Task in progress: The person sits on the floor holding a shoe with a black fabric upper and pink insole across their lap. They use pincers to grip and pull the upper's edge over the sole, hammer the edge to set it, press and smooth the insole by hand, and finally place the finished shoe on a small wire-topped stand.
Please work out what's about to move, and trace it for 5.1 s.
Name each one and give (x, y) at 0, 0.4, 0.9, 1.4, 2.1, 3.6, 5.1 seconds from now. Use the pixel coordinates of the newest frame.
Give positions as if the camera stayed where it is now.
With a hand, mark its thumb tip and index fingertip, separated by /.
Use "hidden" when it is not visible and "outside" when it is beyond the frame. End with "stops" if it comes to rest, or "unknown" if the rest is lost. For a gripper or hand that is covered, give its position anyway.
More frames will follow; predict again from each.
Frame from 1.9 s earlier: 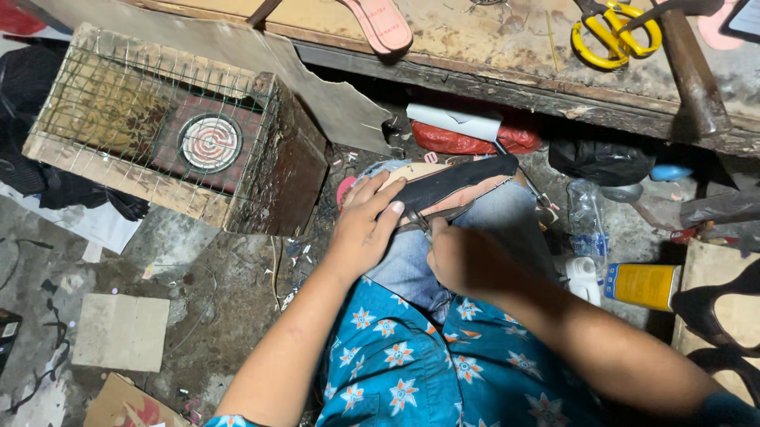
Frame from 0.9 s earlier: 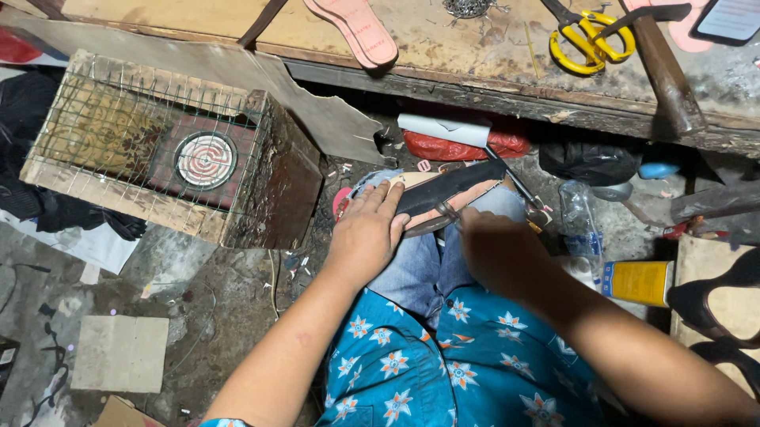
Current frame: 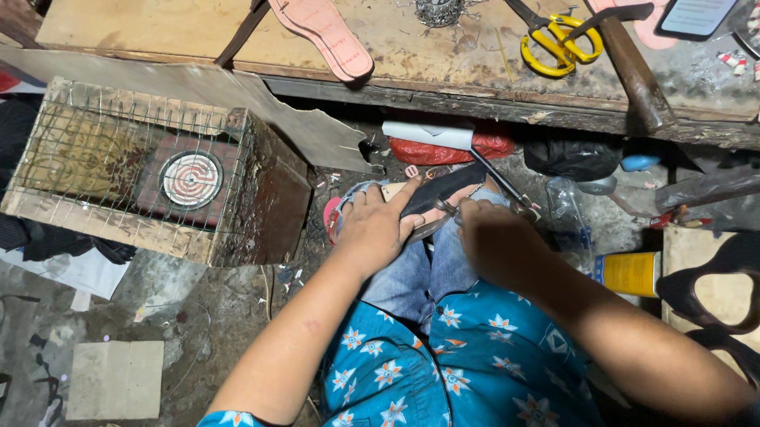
black shoe with pink insole on a wooden last: (430, 197) (434, 193) (440, 189) (439, 188) (442, 187) (436, 209) (408, 213)
metal pincers: (454, 212) (452, 209) (454, 207) (452, 210) (461, 207) (490, 279) (490, 279)
wooden-handled hammer: (632, 66) (632, 66) (632, 66) (632, 66) (632, 66) (535, 160) (457, 191)
left hand: (419, 223)/(416, 178) (421, 212)/(418, 177) (429, 201)/(416, 175) (429, 199)/(414, 181) (439, 192)/(421, 182) (444, 224)/(447, 213) (394, 223)/(398, 197)
right hand: (460, 233)/(464, 214) (464, 232)/(462, 198) (461, 230)/(467, 220) (452, 227)/(457, 211) (450, 226)/(452, 205) (533, 185)/(534, 164) (453, 203)/(440, 179)

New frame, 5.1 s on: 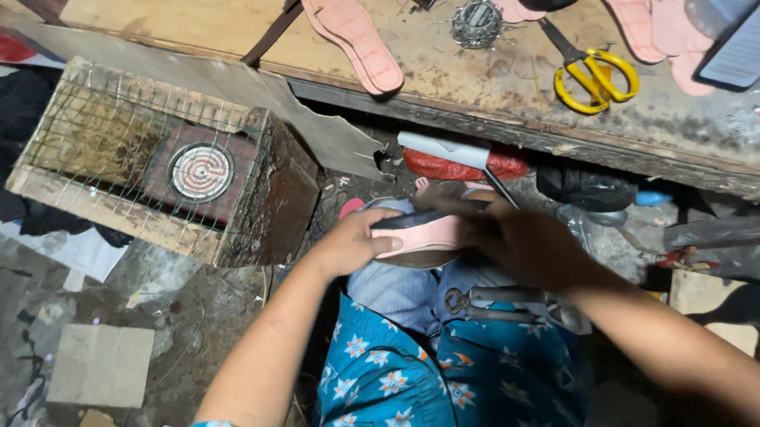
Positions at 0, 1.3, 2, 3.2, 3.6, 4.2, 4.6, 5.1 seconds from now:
black shoe with pink insole on a wooden last: (422, 235) (486, 278) (463, 286) (473, 225) (469, 227) (478, 221) (476, 223) (468, 229)
metal pincers: (489, 305) hidden hidden (499, 257) (502, 260) (497, 258) (500, 257) (496, 265)
wooden-handled hammer: (475, 219) (654, 107) stops
left hand: (407, 245)/(413, 217) (484, 309)/(460, 262) (467, 310)/(428, 265) (462, 249)/(472, 222) (459, 235)/(461, 211) (474, 209)/(461, 205) (463, 237)/(468, 208) (461, 260)/(472, 241)
right hand: (470, 232)/(458, 204) (480, 178)/(470, 183) (450, 198)/(440, 208) (503, 281)/(506, 256) (505, 283)/(510, 260) (495, 276)/(504, 245) (504, 282)/(508, 247) (502, 288)/(510, 269)

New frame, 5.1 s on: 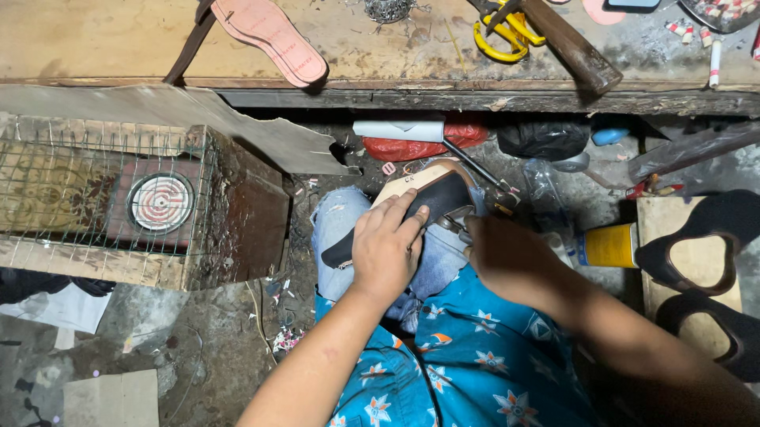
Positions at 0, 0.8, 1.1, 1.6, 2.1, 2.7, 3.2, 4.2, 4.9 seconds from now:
black shoe with pink insole on a wooden last: (420, 199) (421, 199) (431, 193) (435, 191) (409, 209) (370, 204) (375, 204) (387, 205) (385, 206)
metal pincers: (458, 229) (452, 220) (449, 219) (456, 232) (466, 225) (386, 239) (383, 240) (387, 238) (388, 243)
left hand: (421, 231)/(426, 210) (410, 224)/(414, 192) (425, 199)/(422, 176) (426, 203)/(417, 175) (390, 244)/(376, 202) (363, 244)/(348, 199) (361, 253)/(358, 203) (359, 233)/(363, 200) (364, 237)/(367, 205)
right hand: (468, 250)/(474, 230) (468, 241)/(470, 235) (465, 244)/(470, 236) (483, 245)/(476, 228) (456, 256)/(452, 222) (390, 263)/(383, 217) (395, 261)/(391, 235) (402, 254)/(406, 241) (405, 266)/(412, 254)

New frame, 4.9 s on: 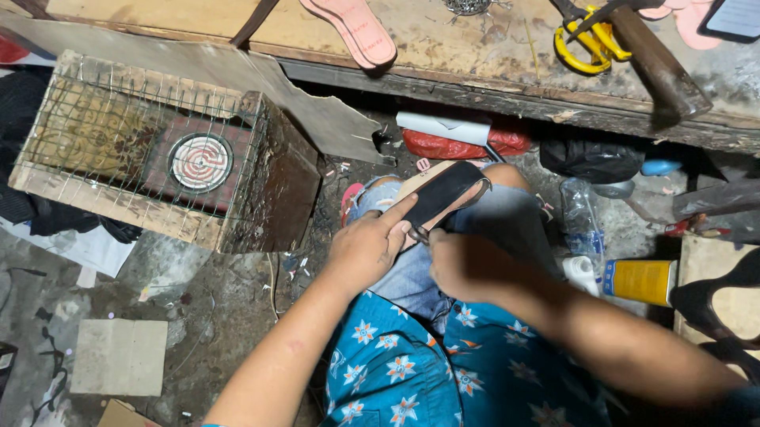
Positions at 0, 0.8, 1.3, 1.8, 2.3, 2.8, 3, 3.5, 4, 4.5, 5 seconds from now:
metal pincers: (423, 237) (432, 229) (434, 226) (440, 221) (436, 231) (445, 232) (442, 230) (439, 227) (451, 264) (452, 259) (453, 256)
left hand: (405, 227)/(412, 196) (410, 220)/(420, 189) (413, 218)/(422, 185) (413, 219)/(425, 184) (420, 220)/(429, 189) (423, 226)/(433, 187) (423, 225)/(432, 186) (429, 214)/(432, 181) (427, 224)/(436, 183) (426, 226)/(434, 184) (432, 215)/(431, 178)
right hand: (437, 262)/(445, 251) (441, 244)/(452, 234) (450, 226)/(454, 225) (452, 223)/(456, 220) (454, 246)/(458, 242) (469, 240)/(473, 223) (466, 236)/(472, 218) (459, 237)/(464, 234) (449, 258)/(438, 249) (450, 248)/(439, 245) (451, 247)/(444, 239)

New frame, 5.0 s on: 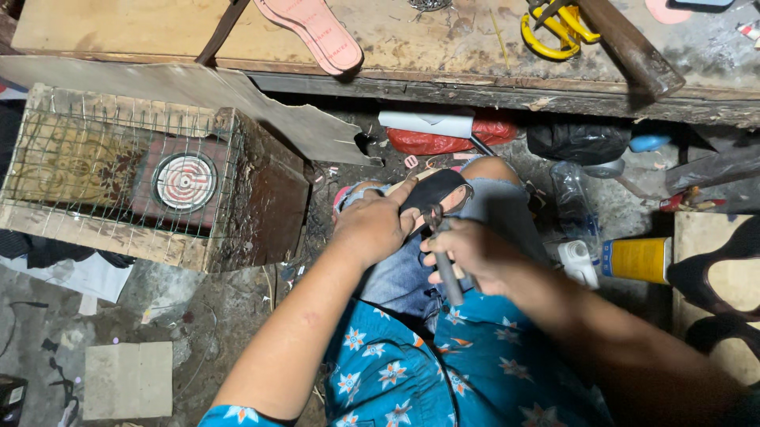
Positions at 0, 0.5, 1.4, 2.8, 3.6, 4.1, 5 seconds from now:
black shoe with pink insole on a wooden last: (424, 198) (427, 196) (410, 200) (405, 219) (406, 212) (399, 196) (410, 200)
metal pincers: (443, 254) (460, 257) (506, 301) stops
wooden-handled hammer: (629, 42) (629, 42) (611, 29) (439, 235) (420, 221) (410, 224) (406, 236)
left hand: (414, 216)/(411, 179) (420, 217)/(407, 176) (402, 241)/(381, 179) (378, 245)/(388, 215) (379, 246)/(377, 202) (374, 230)/(365, 182) (384, 245)/(361, 222)
right hand: (438, 246)/(431, 238) (447, 249)/(440, 242) (599, 62)/(645, 11) (437, 255)/(440, 235) (435, 252)/(444, 234) (419, 247)/(401, 206) (429, 260)/(413, 209)

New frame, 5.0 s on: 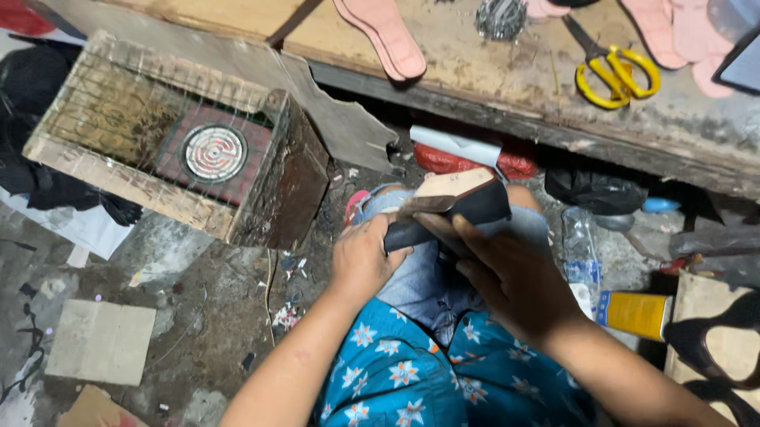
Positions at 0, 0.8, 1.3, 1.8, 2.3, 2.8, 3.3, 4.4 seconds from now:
black shoe with pink insole on a wooden last: (444, 211) (443, 211) (436, 213) (436, 205) (422, 197) (401, 194) (469, 218) (414, 237)
wooden-handled hammer: (454, 240) (478, 235) (502, 216) (468, 232) (583, 145) (640, 83) (654, 94) (654, 94)
left hand: (411, 249)/(394, 223) (411, 248)/(396, 223) (412, 252)/(396, 220) (410, 248)/(392, 215) (397, 245)/(376, 219) (383, 236)/(371, 222) (441, 277)/(440, 242) (393, 218)/(430, 217)
right hand: (460, 269)/(455, 218) (484, 264)/(479, 215) (511, 241)/(523, 193) (469, 265)/(470, 221) (581, 191)/(593, 139) (634, 109)/(661, 75) (447, 274)/(443, 223) (451, 324)/(449, 270)

